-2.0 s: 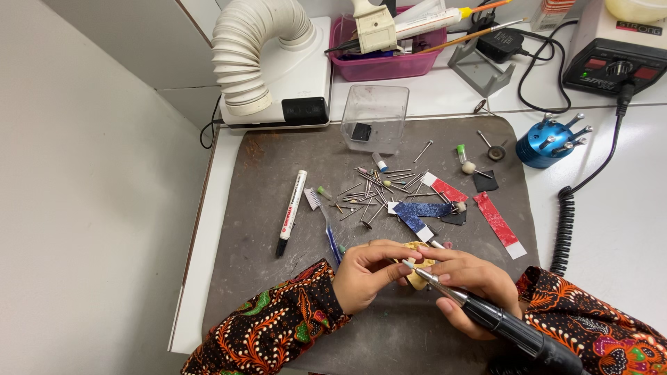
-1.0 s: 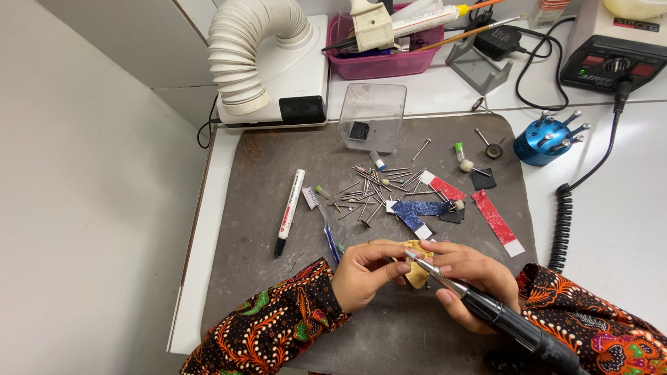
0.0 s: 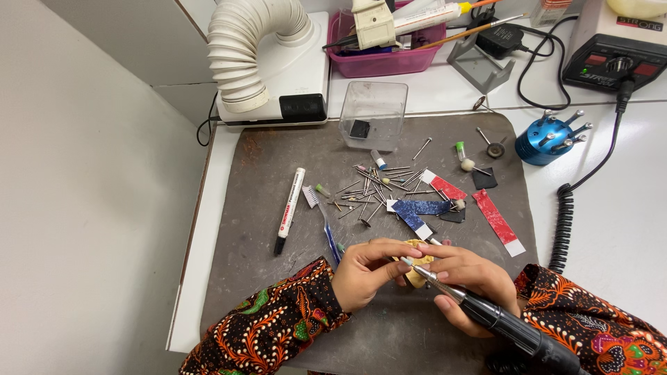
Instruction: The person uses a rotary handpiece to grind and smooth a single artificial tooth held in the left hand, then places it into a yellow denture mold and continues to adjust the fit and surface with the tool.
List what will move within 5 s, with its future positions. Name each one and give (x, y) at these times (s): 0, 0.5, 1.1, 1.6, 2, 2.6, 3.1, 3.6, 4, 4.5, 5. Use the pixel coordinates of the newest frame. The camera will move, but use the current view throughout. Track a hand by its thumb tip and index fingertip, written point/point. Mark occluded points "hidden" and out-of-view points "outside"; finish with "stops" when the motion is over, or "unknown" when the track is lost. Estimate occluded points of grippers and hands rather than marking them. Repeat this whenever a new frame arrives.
right hand: (438, 298)/(443, 275) (442, 293)/(450, 270) (438, 296)/(445, 271) (440, 294)/(447, 270) (439, 297)/(445, 275) (440, 300)/(445, 277) (440, 295)/(448, 271) (439, 292)/(446, 269) (438, 293)/(446, 270) (442, 287)/(449, 261) (440, 296)/(446, 273)

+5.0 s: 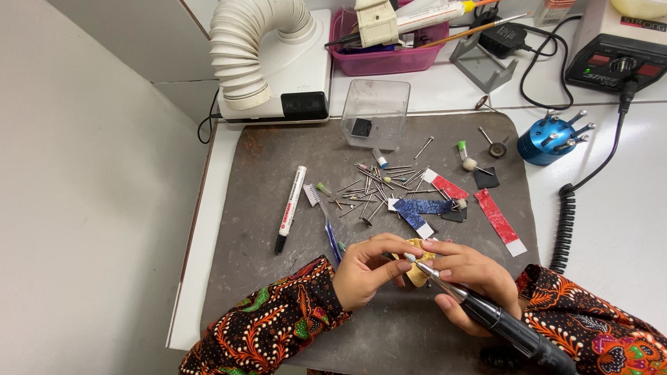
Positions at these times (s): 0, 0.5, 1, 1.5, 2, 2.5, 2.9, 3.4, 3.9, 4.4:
black rotary handpiece: (490, 317) (490, 312) (490, 316) (490, 313) (490, 315) (492, 309) (497, 302) (642, 184) (641, 127) (633, 127)
right hand: (440, 295)/(447, 272) (439, 294)/(446, 269) (440, 297)/(445, 274) (441, 294)/(447, 271) (440, 296)/(445, 273) (442, 290)/(451, 265) (445, 280)/(452, 256) (628, 142)/(652, 115) (636, 86)/(660, 85) (625, 91)/(650, 86)

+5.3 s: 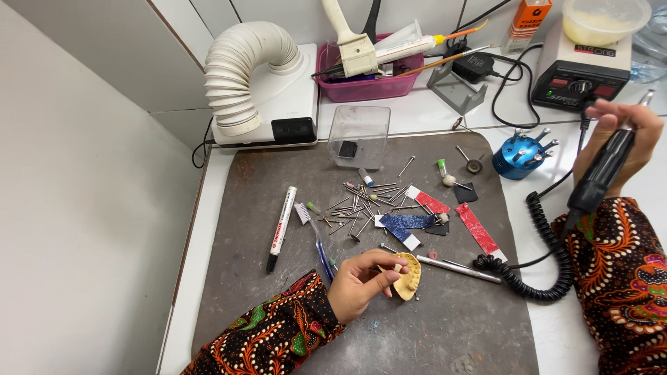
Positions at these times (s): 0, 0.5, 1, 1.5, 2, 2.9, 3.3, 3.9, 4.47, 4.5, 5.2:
black rotary handpiece: (604, 167) (507, 280) (490, 300) (495, 296) (489, 304) (483, 308) (483, 308) (514, 294) (529, 272) stops
small white artificial tooth: (397, 268) (399, 265) (396, 256) (398, 261) (399, 263) (398, 266) (397, 265) (397, 263) (402, 246) (404, 246) (409, 245)
left hand: (394, 274)/(403, 265) (396, 271)/(405, 262) (393, 263)/(400, 249) (396, 268)/(399, 255) (396, 270)/(401, 261) (396, 273)/(400, 262) (395, 272)/(399, 262) (392, 271)/(397, 258) (400, 255)/(405, 242) (403, 254)/(407, 242) (408, 253)/(411, 240)
right hand: (605, 117)/(620, 112) (450, 239)/(441, 221) (435, 272)/(441, 251) (440, 270)/(441, 252) (436, 286)/(435, 270) (431, 290)/(428, 274) (432, 291)/(429, 275) (455, 262)/(460, 246) (476, 236)/(482, 220) (478, 237)/(484, 220) (475, 242)/(480, 227)

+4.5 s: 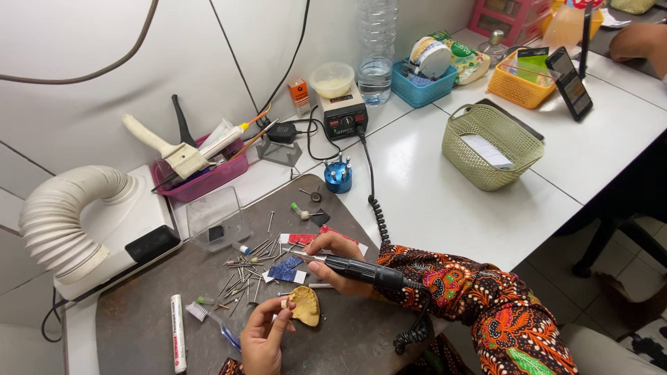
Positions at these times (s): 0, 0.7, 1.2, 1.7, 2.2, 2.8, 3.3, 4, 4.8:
black rotary handpiece: (357, 271) (359, 273) (360, 275) (358, 284) (359, 283) (350, 301) stops
right hand: (313, 267)/(312, 252) (315, 271)/(313, 258) (316, 273)/(313, 260) (316, 286)/(313, 274) (318, 286)/(313, 273) (315, 312)/(306, 298) (318, 317)/(307, 304) stops

